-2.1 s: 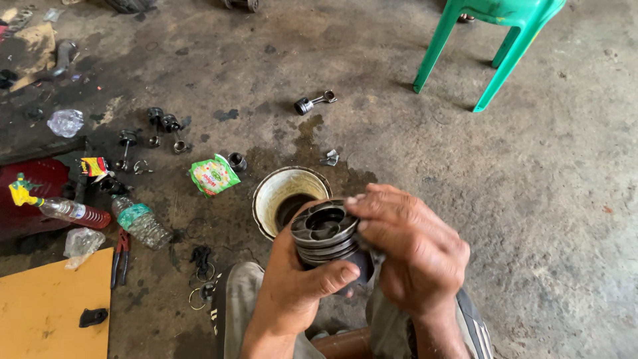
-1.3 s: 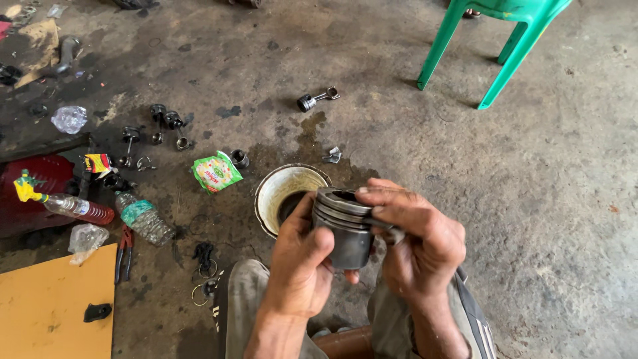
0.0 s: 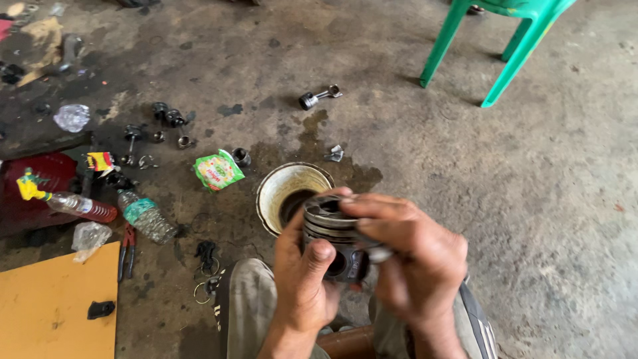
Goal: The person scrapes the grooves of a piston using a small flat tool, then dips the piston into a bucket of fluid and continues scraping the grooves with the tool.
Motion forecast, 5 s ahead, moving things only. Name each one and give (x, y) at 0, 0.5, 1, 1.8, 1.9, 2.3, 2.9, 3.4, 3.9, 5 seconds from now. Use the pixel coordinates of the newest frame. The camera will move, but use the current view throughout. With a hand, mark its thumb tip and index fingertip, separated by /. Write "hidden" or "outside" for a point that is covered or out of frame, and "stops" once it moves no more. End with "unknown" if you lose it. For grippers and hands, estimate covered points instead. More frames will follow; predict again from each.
metal piston: (335, 235) (334, 228) (338, 237) hidden hidden hidden (277, 160) (246, 156) (279, 148) (317, 159)
flat metal scraper blade: (372, 246) (373, 245) (393, 191) (318, 196) (317, 196) (311, 185) hidden hidden (278, 109) hidden
left hand: (319, 246)/(342, 194) (351, 251)/(337, 196) (290, 219)/(340, 193) (274, 212)/(274, 208) (272, 216)/(272, 210) (276, 200)/(271, 190) (283, 170)/(267, 148) (256, 160)/(242, 148) (282, 143)/(278, 144) (316, 150)/(295, 146)
right hand: (359, 228)/(369, 225) (363, 232)/(376, 228) (393, 188)/(392, 191) (317, 196)/(315, 195) (315, 196)/(315, 194) (310, 188)/(310, 188) (306, 221)/(306, 222) (284, 176)/(282, 179) (282, 112)/(274, 106) (326, 138)/(320, 140)

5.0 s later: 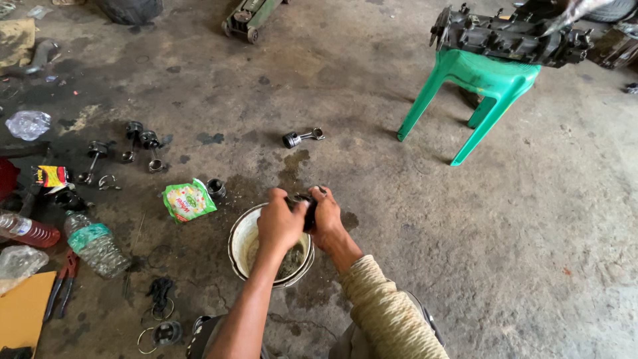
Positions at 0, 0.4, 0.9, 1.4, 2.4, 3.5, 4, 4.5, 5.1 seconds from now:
metal piston: (304, 210) (291, 228) (299, 221) (299, 220) (294, 198) (271, 213) (256, 178) (266, 162) (278, 165)
flat metal scraper blade: hidden hidden hidden hidden hidden (374, 151) (309, 148) (342, 137) (347, 141)
left hand: (305, 202)/(284, 195) (416, 233)/(401, 191) (475, 243)/(453, 188) (584, 226)/(567, 149) (330, 285)/(315, 275) (262, 202)/(276, 207) (227, 168)/(270, 155) (240, 157)/(282, 138) (263, 163)/(292, 140)
right hand: (314, 189)/(308, 190) (299, 202)/(294, 205) (307, 194)/(302, 196) (310, 192)/(305, 195) (297, 175)/(298, 175) (376, 145)/(368, 139) (300, 155)/(300, 145) (346, 139)/(357, 119) (329, 144)/(362, 116)

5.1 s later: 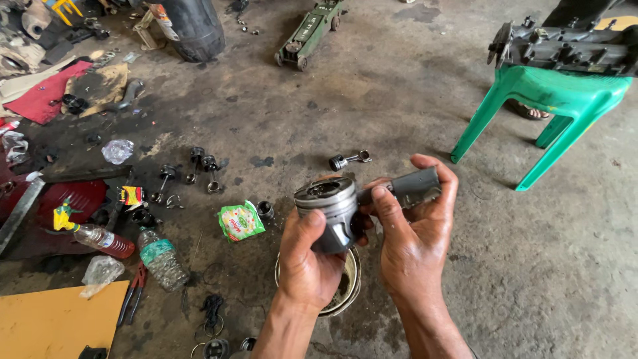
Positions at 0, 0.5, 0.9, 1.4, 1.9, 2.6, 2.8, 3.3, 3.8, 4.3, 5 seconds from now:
flat metal scraper blade: (401, 186) (391, 184) (383, 187) (390, 191) (384, 199) (388, 193) (376, 202) (386, 184) (407, 181) (414, 191) (397, 195)
left hand: (314, 213)/(342, 185) (302, 209)/(341, 178) (299, 209)/(335, 178) (310, 216)/(332, 178) (315, 212)/(327, 178) (321, 212)/(319, 181) (318, 211)/(317, 180) (304, 206)/(329, 181) (281, 202)/(348, 185) (333, 229)/(341, 188) (373, 236)/(304, 182)
right hand: (381, 190)/(416, 161) (371, 192)/(407, 152) (364, 195)/(402, 153) (369, 198)/(418, 157) (355, 203)/(415, 163) (361, 198)/(421, 162) (352, 202)/(410, 168) (360, 196)/(408, 153) (397, 183)/(423, 150) (412, 188)/(429, 177) (402, 197)/(415, 188)

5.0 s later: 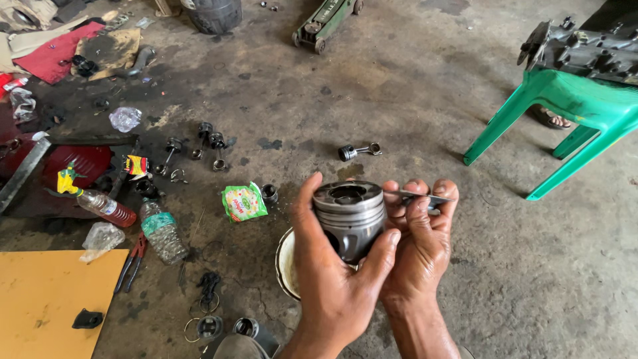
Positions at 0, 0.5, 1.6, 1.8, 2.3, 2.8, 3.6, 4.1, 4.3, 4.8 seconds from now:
metal piston: (350, 219) (390, 218) (367, 215) (369, 213) (360, 207) (370, 217) (371, 240) (368, 236) (365, 232) (365, 231)
flat metal scraper blade: (419, 196) (428, 185) (447, 205) (442, 203) (438, 207) (430, 225) (469, 239) (471, 233) (467, 236) (450, 245)
left hand: (393, 239)/(323, 174) (429, 251)/(354, 165) (395, 241)/(342, 170) (397, 242)/(350, 176) (397, 235)/(337, 169) (401, 238)/(345, 177) (379, 291)/(353, 180) (407, 286)/(341, 178) (406, 273)/(334, 173) (404, 265)/(335, 173)
right hand: (424, 200)/(439, 192) (437, 192)/(436, 185) (439, 205)/(462, 203) (440, 204)/(459, 202) (438, 208)/(455, 209) (425, 218)/(447, 225) (469, 239)/(485, 242) (470, 235)/(487, 234) (465, 240)/(482, 235) (448, 240)/(477, 240)

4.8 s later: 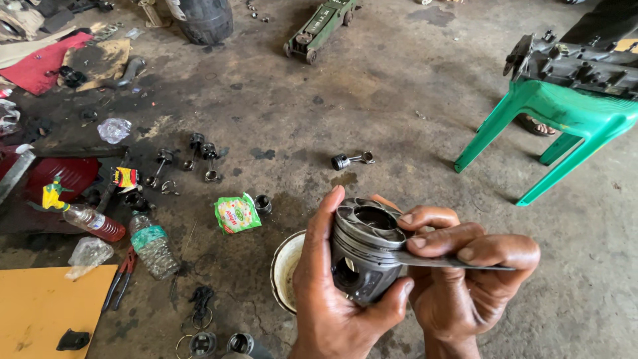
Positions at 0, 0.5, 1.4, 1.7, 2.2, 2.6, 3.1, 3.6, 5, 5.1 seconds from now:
metal piston: (366, 249) (378, 234) (353, 232) (353, 230) (351, 231) (359, 239) (345, 237) (351, 234) (373, 240) (372, 240)
flat metal scraper blade: (451, 262) (448, 220) (453, 216) (523, 202) (432, 229) (440, 233) (421, 241) (419, 230) (424, 205) (430, 205)
left hand: (406, 283)/(334, 191) (397, 274)/(346, 184) (356, 243)/(347, 195) (360, 239)/(348, 193) (371, 246)/(342, 196) (397, 256)/(337, 196) (382, 249)/(309, 196) (383, 252)/(317, 199) (404, 261)/(332, 206) (403, 259)/(333, 203)
right hand: (449, 257)/(477, 257) (438, 221)/(457, 223) (456, 213)/(468, 215) (528, 206)/(533, 210) (429, 233)/(440, 232) (438, 236)/(452, 233) (416, 244)/(430, 240) (411, 229)/(423, 234) (432, 212)/(439, 206) (438, 212)/(443, 208)

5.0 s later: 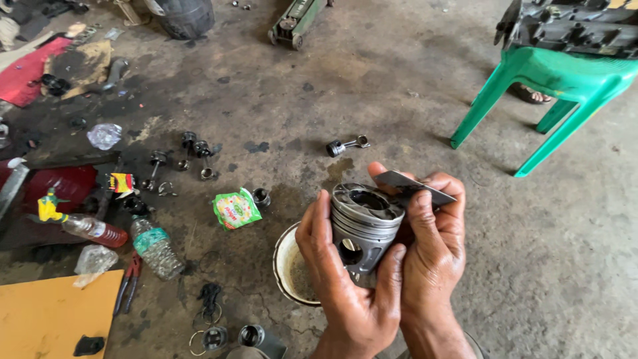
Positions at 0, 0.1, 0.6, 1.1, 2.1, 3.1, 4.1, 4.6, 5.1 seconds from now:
metal piston: (364, 227) (363, 227) (334, 215) (327, 221) (341, 233) (341, 234) (340, 231) (343, 228) (352, 231)
flat metal scraper blade: (415, 187) (421, 187) (417, 205) (411, 214) (401, 235) (403, 233) (425, 228) (414, 230) (388, 245)
left hand: (396, 246)/(319, 196) (396, 244)/(320, 193) (357, 234)/(307, 183) (342, 235)/(307, 187) (349, 246)/(328, 195) (341, 246)/(327, 198) (337, 250)/(330, 191) (349, 247)/(329, 190) (389, 256)/(320, 190)
right hand: (423, 194)/(430, 187) (429, 193)/(435, 189) (418, 211)/(427, 207) (413, 217)/(423, 212) (419, 232)/(436, 234) (417, 230)/(435, 233) (423, 232)/(436, 226) (422, 221)/(452, 228) (403, 250)/(428, 245)

